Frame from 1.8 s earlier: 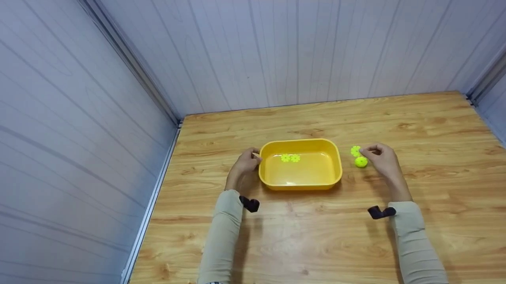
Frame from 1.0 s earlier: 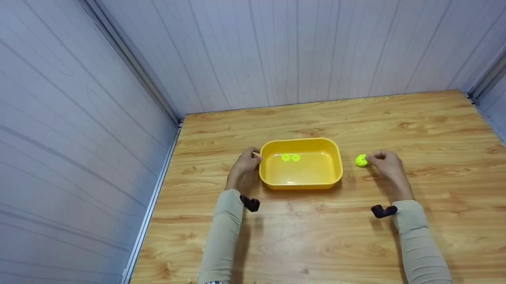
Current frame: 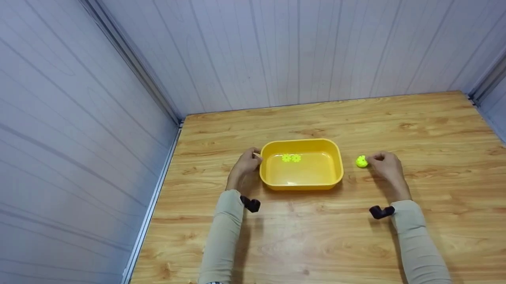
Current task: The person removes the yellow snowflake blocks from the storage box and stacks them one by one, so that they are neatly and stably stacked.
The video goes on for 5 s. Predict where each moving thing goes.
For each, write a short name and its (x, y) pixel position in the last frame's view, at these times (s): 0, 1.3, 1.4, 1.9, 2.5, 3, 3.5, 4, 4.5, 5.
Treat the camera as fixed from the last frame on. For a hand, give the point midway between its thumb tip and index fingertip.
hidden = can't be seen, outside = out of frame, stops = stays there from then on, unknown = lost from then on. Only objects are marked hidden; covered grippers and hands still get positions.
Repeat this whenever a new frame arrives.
right hand: (366, 157) (356, 144) (354, 143) (338, 140) (320, 141) (304, 149) (298, 154) (295, 157) (296, 161) (297, 163)

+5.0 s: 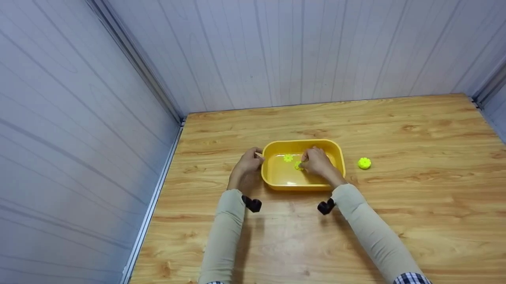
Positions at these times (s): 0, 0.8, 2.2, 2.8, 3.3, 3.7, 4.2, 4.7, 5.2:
yellow snowflake block: (299, 165) (299, 161) (335, 149) (355, 152) (364, 158) (365, 160) stops
right hand: (299, 163) (301, 157) (338, 145) (357, 149) (366, 155) (368, 157) (368, 158) (369, 157) (368, 151)

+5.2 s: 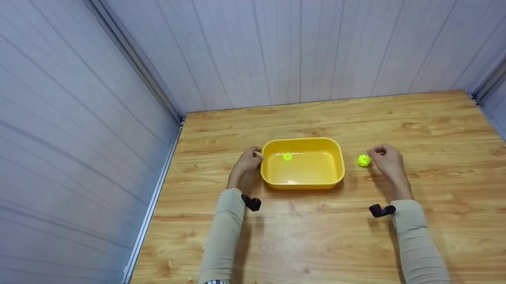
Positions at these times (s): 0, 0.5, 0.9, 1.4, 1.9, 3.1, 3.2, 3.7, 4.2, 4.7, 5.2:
right hand: (367, 149) (352, 140) (334, 141) (313, 145) (298, 151) (287, 159) (287, 160) (287, 162) stops

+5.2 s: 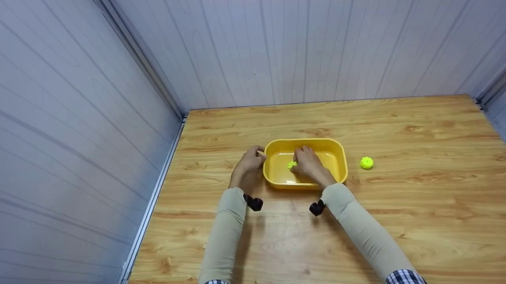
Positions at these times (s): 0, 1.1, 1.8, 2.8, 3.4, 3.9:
yellow snowflake block: (293, 165) (296, 165) (313, 157) (357, 153) (368, 159) (367, 159)
right hand: (291, 165) (295, 161) (315, 153) (359, 149) (369, 156) (370, 157)

